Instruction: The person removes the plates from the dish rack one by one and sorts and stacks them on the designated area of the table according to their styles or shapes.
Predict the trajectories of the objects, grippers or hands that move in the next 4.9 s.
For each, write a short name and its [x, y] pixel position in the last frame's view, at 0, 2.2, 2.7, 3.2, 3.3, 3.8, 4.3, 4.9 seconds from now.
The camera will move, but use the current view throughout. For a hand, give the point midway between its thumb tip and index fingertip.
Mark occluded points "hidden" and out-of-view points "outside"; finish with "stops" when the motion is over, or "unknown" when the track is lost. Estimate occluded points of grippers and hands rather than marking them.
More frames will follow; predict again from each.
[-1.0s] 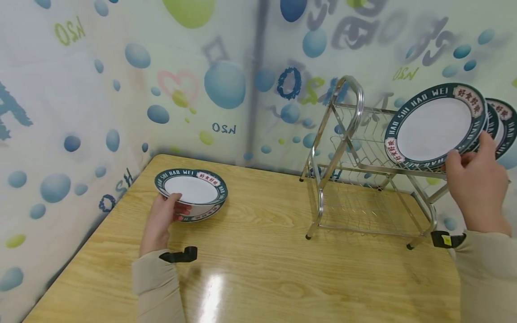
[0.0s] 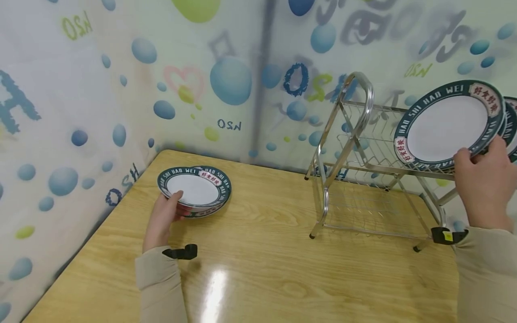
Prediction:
white plate with dark green lettered rim: [448, 126] hidden hidden [465, 129] [461, 132] [452, 140] [441, 149] [428, 156]
left hand: [176, 191] [171, 205] [167, 200] [177, 190] [179, 190] [182, 189] [179, 188] [186, 185]

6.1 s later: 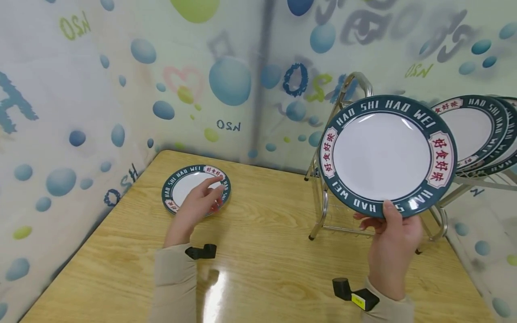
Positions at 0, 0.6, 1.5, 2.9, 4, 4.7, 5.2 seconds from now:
white plate with dark green lettered rim: [386, 156] [369, 157] [347, 160] [309, 165] [293, 168] [289, 171] [282, 185]
left hand: [218, 182] [229, 185] [250, 185] [268, 196] [251, 194] [247, 190] [238, 183]
right hand: [385, 196] [372, 196] [355, 196] [329, 202] [310, 207] [307, 207] [318, 198]

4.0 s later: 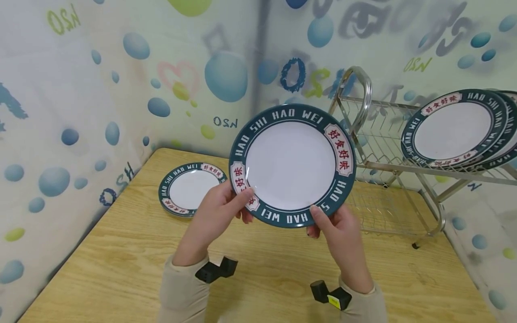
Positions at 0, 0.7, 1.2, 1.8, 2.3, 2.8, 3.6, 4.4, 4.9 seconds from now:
white plate with dark green lettered rim: [292, 166] [287, 168] [281, 183] [278, 186] [266, 180] [258, 178] [244, 175] [222, 171] [219, 171]
left hand: [249, 193] [245, 189] [235, 181] [232, 173] [221, 168] [214, 166] [202, 165] [183, 166] [180, 167]
right hand: [309, 205] [306, 204] [317, 196] [318, 194] [317, 192] [316, 192] [320, 192] [326, 192] [349, 189]

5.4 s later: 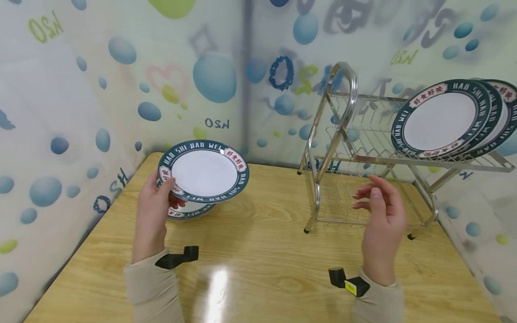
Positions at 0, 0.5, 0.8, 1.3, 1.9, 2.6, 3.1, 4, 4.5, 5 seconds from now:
white plate with dark green lettered rim: [204, 171] [200, 171] [199, 173] [195, 174] [192, 175] [186, 173] [185, 174] [183, 182] [183, 184] [184, 187]
left hand: [165, 172] [160, 172] [161, 173] [159, 175] [155, 175] [151, 179] [152, 181] [150, 188] stops
right hand: [369, 184] [394, 187] [401, 190] [439, 175] [475, 152] [482, 129] [480, 121] [452, 134] [454, 135] [461, 135]

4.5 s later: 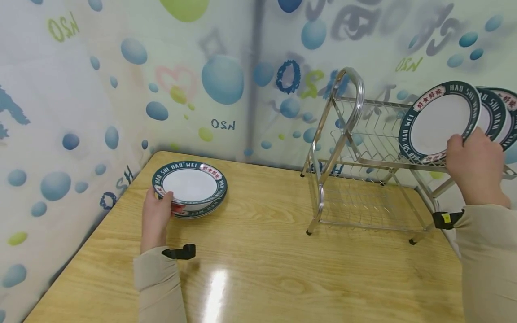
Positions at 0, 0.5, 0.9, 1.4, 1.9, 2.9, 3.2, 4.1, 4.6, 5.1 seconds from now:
white plate with dark green lettered rim: [439, 124] [444, 122] [448, 119] [456, 116] [458, 115] [464, 112] [462, 110] [456, 109] [450, 115] [435, 124]
left hand: [157, 187] [158, 188] [158, 190] [158, 193] [158, 196] [161, 199] [160, 200] [156, 200] [157, 194] [168, 186]
right hand: [457, 141] [465, 141] [470, 139] [474, 136] [474, 134] [482, 132] [480, 130] [471, 133] [463, 141] [440, 154]

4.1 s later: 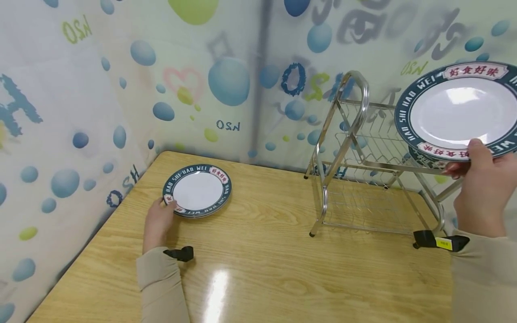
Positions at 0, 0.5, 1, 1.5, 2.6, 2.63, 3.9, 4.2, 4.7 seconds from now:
white plate with dark green lettered rim: [462, 112] [455, 119] [441, 127] [427, 135] [391, 154] [391, 154] [368, 158] [364, 159] [354, 160]
left hand: [161, 199] [163, 193] [174, 185] [177, 181] [190, 173] [190, 173] [221, 168] [225, 170] [232, 172]
right hand: [477, 137] [468, 144] [446, 157] [426, 168] [390, 184] [390, 185] [370, 189] [367, 189] [358, 191]

